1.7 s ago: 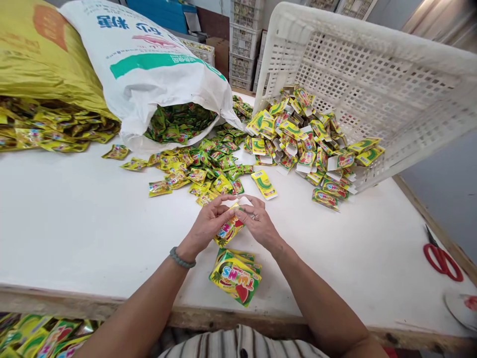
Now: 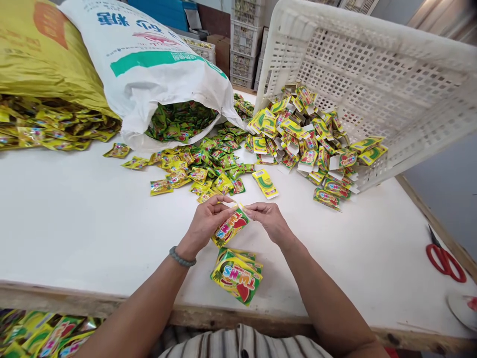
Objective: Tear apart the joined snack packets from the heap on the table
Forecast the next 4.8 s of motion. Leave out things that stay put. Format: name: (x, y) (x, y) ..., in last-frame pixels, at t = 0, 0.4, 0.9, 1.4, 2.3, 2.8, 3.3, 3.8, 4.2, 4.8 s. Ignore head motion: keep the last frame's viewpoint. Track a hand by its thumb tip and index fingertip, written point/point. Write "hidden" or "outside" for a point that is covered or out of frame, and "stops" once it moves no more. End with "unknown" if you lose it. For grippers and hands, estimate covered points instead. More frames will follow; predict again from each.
yellow-green Twins snack box: (230, 226) (229, 225) (229, 232) (215, 298) stops
yellow-green Twins snack box: (265, 183) (265, 183) (265, 183) (262, 179) (236, 199) (217, 214) (219, 214) (207, 204) (214, 209) (219, 215)
small yellow snack packet: (224, 183) (224, 183) (224, 183) (224, 183) (244, 180) (239, 202) (237, 200) (219, 187) (227, 195) hidden
small green snack packet: (238, 186) (238, 186) (238, 186) (238, 186) (238, 186) (238, 186) (238, 186) (234, 185) (246, 184) (243, 201)
right hand: (244, 211)/(241, 210) (242, 213)/(235, 210) (254, 197)/(248, 193) (264, 182)/(263, 181) (243, 180)/(245, 177) (238, 198)/(234, 195) (234, 198)/(230, 193) (231, 188)/(236, 185) (244, 184)/(255, 184) (241, 206)/(242, 204)

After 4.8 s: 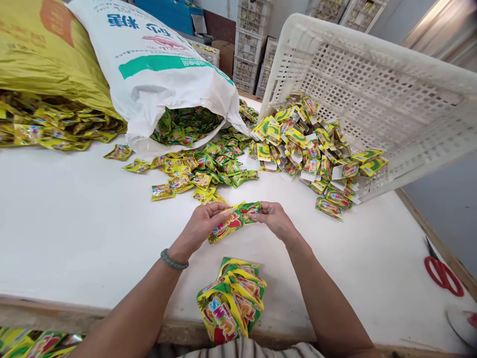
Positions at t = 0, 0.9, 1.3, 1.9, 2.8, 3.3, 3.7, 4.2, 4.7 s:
yellow-green Twins snack box: (219, 314) (219, 314) (219, 314) (219, 314) (219, 314) (219, 314) (219, 314) (219, 314) (225, 327)
stack of Twins snack boxes: (244, 288) (244, 288) (244, 288) (244, 288) (244, 288) (244, 288) (244, 288) (244, 288) (248, 302)
yellow-green Twins snack box: (225, 225) (225, 226) (228, 217) (226, 224) (226, 229) (227, 228) (225, 225) (223, 225) (238, 307)
small green snack packet: (250, 211) (237, 210) hidden hidden hidden hidden hidden hidden hidden
left hand: (237, 212)/(236, 212) (237, 211)/(235, 209) (233, 204)/(227, 193) (234, 208)/(223, 200) (236, 213)/(229, 206) (237, 213)/(230, 206) (232, 207)/(225, 203) (233, 207)/(225, 202) (260, 317)/(264, 281)
right hand: (247, 215)/(247, 212) (238, 213)/(237, 208) (240, 207)/(240, 201) (240, 212)/(233, 210) (240, 216)/(238, 212) (242, 213)/(238, 211) (238, 216)/(232, 209) (231, 218)/(229, 204) (259, 247)/(254, 264)

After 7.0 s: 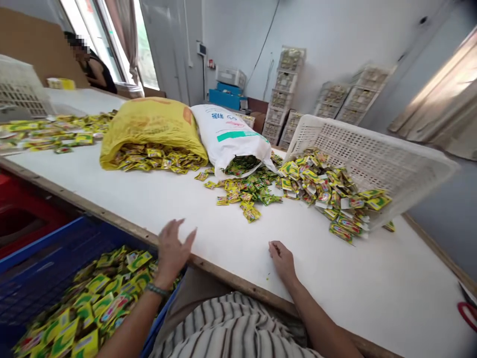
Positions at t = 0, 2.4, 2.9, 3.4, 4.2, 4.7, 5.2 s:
bunch of yellow snack packets: (179, 162) (182, 167) (198, 189) (205, 196) (218, 209) (208, 206) (208, 206)
bunch of green snack packets: (265, 189) (265, 189) (265, 189) (265, 189) (259, 185) (267, 203) (268, 203)

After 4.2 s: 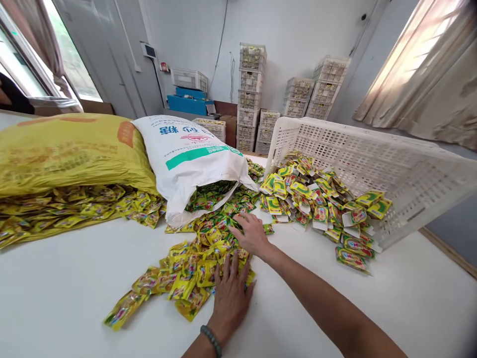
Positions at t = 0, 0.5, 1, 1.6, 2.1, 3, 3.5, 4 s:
bunch of yellow snack packets: (186, 275) (173, 272) stops
bunch of green snack packets: (242, 221) (257, 241) stops
bunch of open Twins snack boxes: (276, 199) (276, 199) (279, 193) (294, 227) (297, 241) stops
yellow-green Twins snack box: hidden hidden hidden hidden (304, 309) (308, 339) stops
small yellow snack packet: hidden hidden hidden hidden (229, 279) (281, 290) (325, 277) (319, 284)
small green snack packet: hidden hidden hidden hidden hidden (309, 290) (304, 277) (306, 281)
left hand: (247, 279)/(249, 261) (235, 270)/(233, 253) (234, 273)/(234, 253) (238, 268)/(237, 254) (227, 268)/(230, 265) (290, 297)/(284, 282) (307, 278)/(297, 270) (317, 290)/(299, 273)
right hand: (230, 228)/(232, 221) (242, 224)/(243, 217) (252, 195)/(260, 190) (285, 250)/(285, 234) (305, 318)/(296, 292) (275, 301)/(280, 299) (324, 275)/(335, 288) (323, 283)/(321, 283)

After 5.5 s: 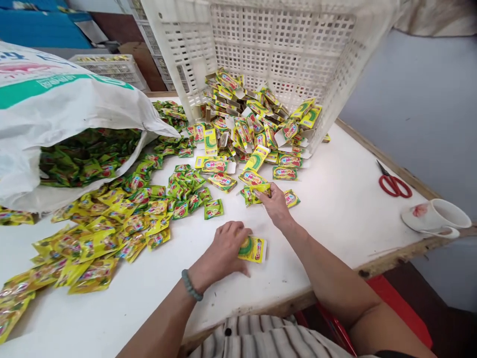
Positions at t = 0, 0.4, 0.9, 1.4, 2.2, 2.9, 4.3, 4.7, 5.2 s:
yellow-green Twins snack box: (250, 249) (224, 226) (229, 232) (229, 232) (225, 232) (227, 228) (221, 232) stops
small yellow snack packet: (257, 192) (251, 195) (248, 204) (245, 205) (239, 205) (237, 207) hidden hidden hidden
small green snack packet: (251, 198) (246, 201) (245, 210) hidden hidden hidden hidden hidden hidden
left hand: (252, 267)/(251, 233) (229, 216)/(231, 215) (236, 225)/(234, 217) (234, 221)/(236, 215) (235, 221)/(234, 213) (233, 217)/(230, 208) (224, 211)/(214, 206) stops
right hand: (253, 190)/(259, 189) (250, 194)/(252, 187) (245, 208)/(245, 202) unknown

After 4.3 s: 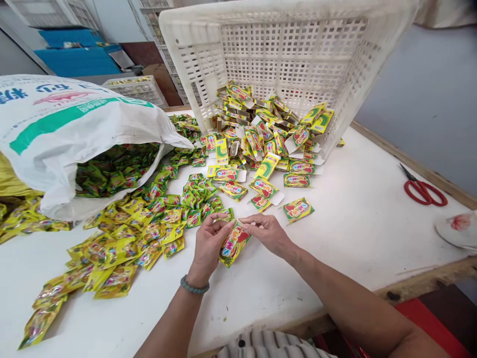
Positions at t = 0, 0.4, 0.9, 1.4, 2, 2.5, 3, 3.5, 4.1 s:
yellow-green Twins snack box: (233, 243) (236, 242) (235, 242) (246, 285) stops
yellow-green Twins snack box: (261, 202) (261, 202) (261, 202) (254, 208) (245, 234) (252, 234) (252, 234) (252, 234) (255, 232)
small yellow snack packet: hidden hidden hidden hidden (211, 231) (245, 221) (257, 208) (254, 211) (266, 194)
small green snack packet: (225, 217) (225, 217) (225, 217) (225, 217) (225, 217) (224, 216) (224, 216) (242, 218) (264, 203)
left hand: (236, 222)/(226, 216) (237, 223)/(229, 217) (234, 222)/(227, 217) (220, 236)/(218, 226) (208, 226)/(201, 232) (236, 223)/(232, 221) (230, 220)/(224, 214) (248, 223)/(240, 212) (263, 224)/(253, 195)
right hand: (241, 225)/(237, 225) (243, 222)/(239, 221) (237, 231)/(232, 217) (246, 221)/(246, 210) (238, 222)/(233, 218) (244, 222)/(246, 220) (253, 212)/(254, 211) (253, 213)/(252, 211) (265, 201)/(265, 199)

